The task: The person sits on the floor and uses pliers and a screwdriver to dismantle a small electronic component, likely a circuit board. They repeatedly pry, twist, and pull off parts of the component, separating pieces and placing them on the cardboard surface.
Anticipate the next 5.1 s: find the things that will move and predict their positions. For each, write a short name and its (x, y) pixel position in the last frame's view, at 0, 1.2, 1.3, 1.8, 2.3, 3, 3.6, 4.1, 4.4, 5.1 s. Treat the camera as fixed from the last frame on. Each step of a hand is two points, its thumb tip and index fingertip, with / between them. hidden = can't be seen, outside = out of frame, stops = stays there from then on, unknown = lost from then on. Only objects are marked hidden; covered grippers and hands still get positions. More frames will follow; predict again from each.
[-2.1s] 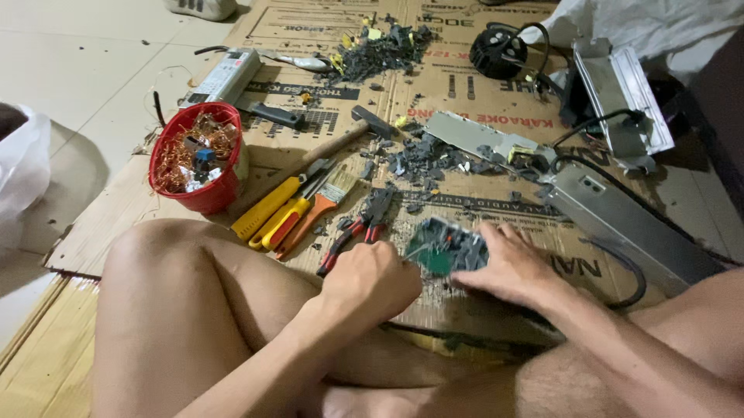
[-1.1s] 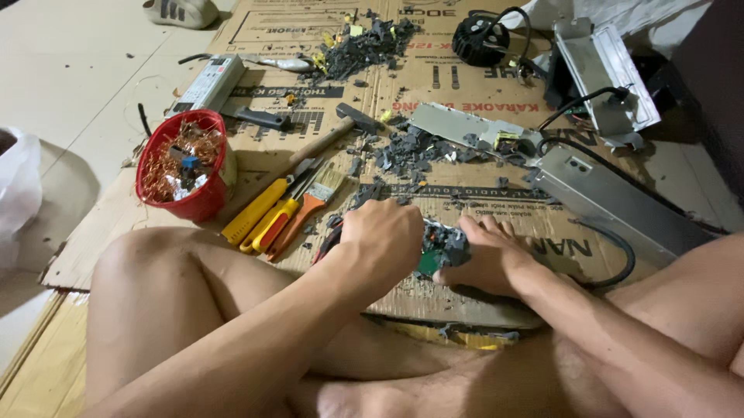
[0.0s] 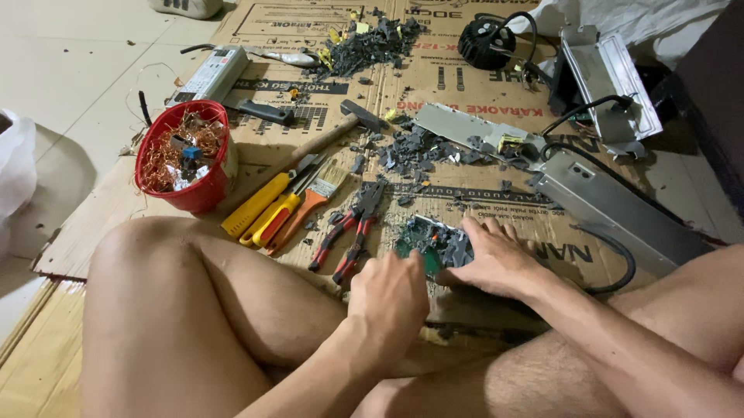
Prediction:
left hand: (410, 271)/(412, 268) (410, 274)/(419, 259) (416, 257)/(424, 251) (418, 259)/(417, 270) (426, 256)/(431, 259) (407, 262)/(413, 266) (412, 262)/(413, 273) (420, 259)/(419, 270) (415, 240)/(412, 240) (413, 246)/(412, 251)
right hand: (434, 275)/(461, 219) (453, 273)/(463, 231) (454, 272)/(465, 230) (440, 276)/(460, 232) (456, 268)/(468, 230) (471, 262)/(451, 231) (427, 274)/(459, 236) (489, 256)/(464, 239) (470, 266)/(462, 237) (444, 280)/(460, 232)

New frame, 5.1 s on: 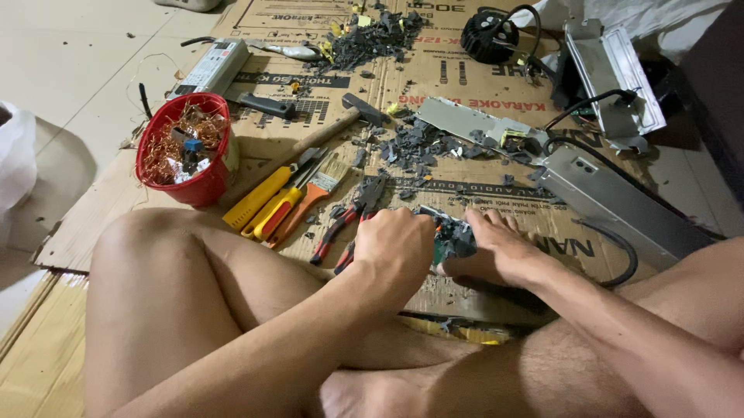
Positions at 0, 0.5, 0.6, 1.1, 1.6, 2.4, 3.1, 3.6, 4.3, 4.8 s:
green circuit board with gray potting: (452, 237) (467, 239) (468, 237) (443, 238) (442, 235) (446, 223) (447, 227) (451, 228) stops
red and black pliers: (357, 212) (357, 212) (357, 212) (357, 212) (357, 212) (356, 211) (380, 219) (406, 231) (427, 238) (416, 251)
left hand: (414, 239)/(413, 244) (443, 259)/(433, 246) (445, 255)/(429, 236) (421, 229)/(416, 229) (413, 227)/(402, 239) (383, 236)/(379, 244) (362, 240)/(354, 224) (390, 235)/(374, 228) (418, 245)/(396, 240) (434, 254)/(424, 253)
right hand: (445, 273)/(462, 225) (433, 258)/(458, 227) (436, 265)/(459, 232) (434, 272)/(465, 234) (470, 253)/(463, 235) (440, 255)/(474, 216) (443, 256)/(476, 218) (448, 254)/(474, 215) (441, 255)/(476, 211) (470, 255)/(474, 225)

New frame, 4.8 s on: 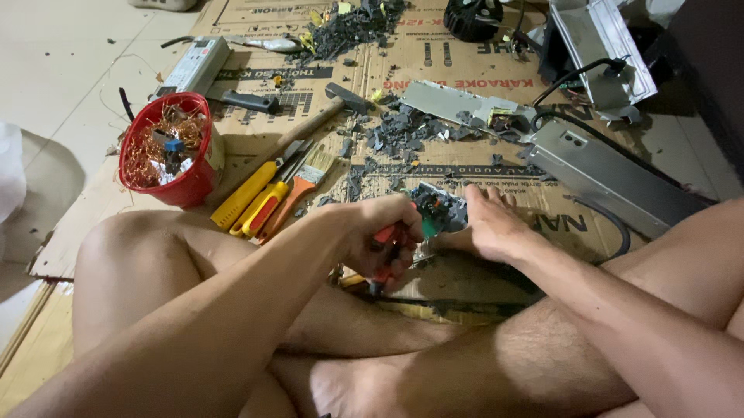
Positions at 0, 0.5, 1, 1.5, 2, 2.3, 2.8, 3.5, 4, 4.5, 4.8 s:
red and black pliers: (393, 238) (397, 233) (415, 250) (376, 212) (409, 236) (409, 246) (399, 226) (395, 215) (404, 230) (403, 255) (408, 234)
left hand: (419, 240)/(409, 240) (420, 237)/(417, 245) (449, 251)/(440, 258) (392, 219)/(375, 216) (429, 227)/(425, 237) (434, 253)/(412, 263) (396, 245)/(370, 235) (408, 230)/(386, 232) (430, 232)/(418, 231) (442, 248)/(413, 264) (421, 218)/(421, 228)
right hand: (459, 239)/(462, 209) (434, 240)/(465, 194) (449, 244)/(464, 199) (477, 227)/(462, 201) (461, 239)/(468, 202) (432, 241)/(461, 198) (441, 239)/(466, 202) (432, 246)/(463, 198) (419, 245)/(461, 210) (432, 236)/(464, 204) (445, 243)/(464, 207)

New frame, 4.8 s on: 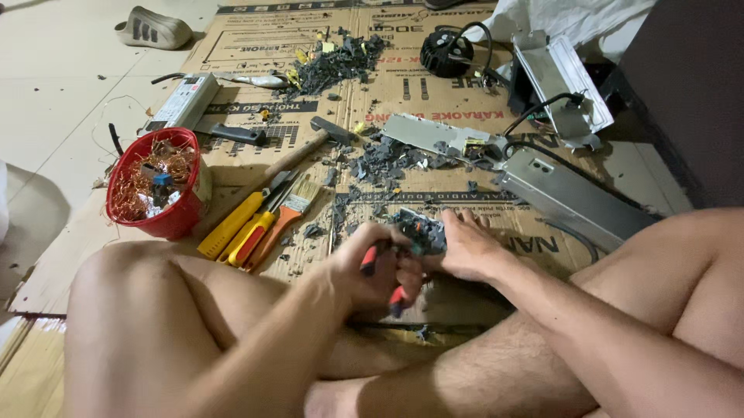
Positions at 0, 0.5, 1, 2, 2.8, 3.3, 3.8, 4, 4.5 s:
green circuit board with gray potting: (423, 233) (419, 233) (409, 235) (401, 238) (424, 246) (419, 211) (413, 221) stops
red and black pliers: (391, 258) (379, 282) (395, 310) (382, 306) (377, 268) (380, 253) (372, 264) (378, 267) (336, 237)
left hand: (402, 243)/(403, 252) (405, 270)/(396, 279) (413, 295)/(410, 303) (396, 294)/(404, 322) (395, 270)/(381, 294) (407, 240)/(402, 240) (389, 251)/(388, 251) (406, 255)/(407, 260) (362, 249)/(352, 241)
right hand: (427, 266)/(445, 231) (413, 255)/(444, 225) (411, 230)/(423, 216) (403, 221)/(419, 215) (415, 287)/(433, 237) (392, 255)/(439, 213) (447, 235)/(436, 210) (402, 261)/(430, 212) (448, 230)/(439, 218)

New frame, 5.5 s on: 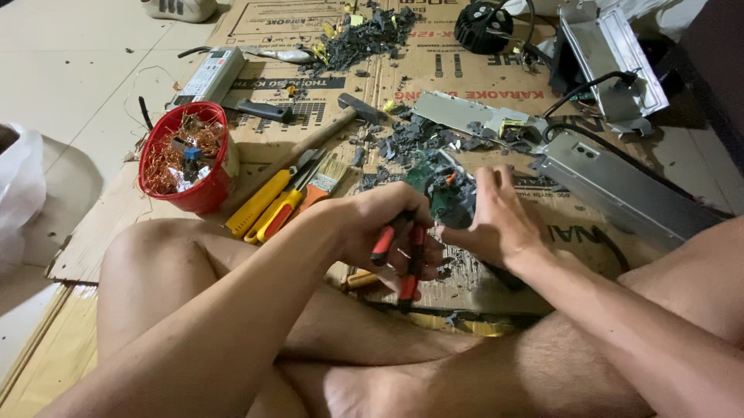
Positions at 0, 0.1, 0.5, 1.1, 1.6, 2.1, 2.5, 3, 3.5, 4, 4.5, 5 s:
green circuit board with gray potting: (449, 192) (447, 196) (444, 209) (433, 217) (438, 220) (440, 204) (436, 205) (448, 201) (439, 215) (431, 224) (447, 187) (440, 203)
red and black pliers: (406, 236) (408, 233) (398, 230) (383, 235) (395, 222) (390, 248) (405, 249) (387, 220) (383, 215) (380, 254) (401, 229) (370, 204)
left hand: (433, 233)/(425, 242) (432, 224)/(429, 240) (421, 219)/(420, 239) (392, 224)/(409, 246) (401, 249)/(388, 250) (422, 238)/(416, 238) (422, 231)/(421, 231) (412, 208)/(408, 222) (401, 233)/(367, 218) (395, 254)/(381, 271) (431, 219)/(426, 221) (384, 226)/(359, 206)
right hand: (439, 199)/(470, 191) (435, 225)/(470, 196) (423, 260)/(461, 201) (470, 233)/(453, 203) (486, 231)/(459, 205) (486, 222)/(466, 202) (421, 254)/(457, 192) (431, 244)/(473, 204) (460, 247)/(464, 206) (463, 218)/(453, 209) (469, 225)/(472, 199) (466, 239)/(466, 197)

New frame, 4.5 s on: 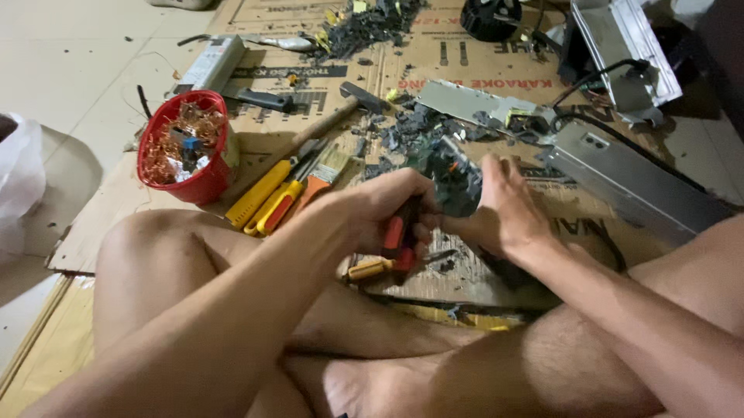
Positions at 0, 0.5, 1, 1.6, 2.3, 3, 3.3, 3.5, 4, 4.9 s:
green circuit board with gray potting: (452, 180) (445, 196) (430, 227) (432, 228) (436, 227) (439, 205) (444, 190) (453, 179) (473, 197) (470, 189)
red and black pliers: (405, 223) (372, 197) (385, 196) (388, 190) (385, 222) (368, 233) (390, 245) (384, 226) (406, 223) (367, 234)
left hand: (436, 213)/(430, 215) (387, 219)/(361, 199) (375, 207)/(379, 186) (392, 196)/(381, 190) (392, 244)/(376, 248) (412, 229)/(397, 231) (446, 218)/(432, 227) (428, 209)/(414, 215) (407, 250)/(400, 249) (372, 210)/(357, 198)
right hand: (474, 219)/(478, 192) (471, 233)/(471, 190) (465, 260)/(467, 231) (440, 231)/(453, 211) (460, 236)/(448, 203) (468, 242)/(457, 199) (444, 232)/(457, 190) (449, 213)/(468, 187) (468, 182)/(460, 172) (465, 202)/(463, 204)

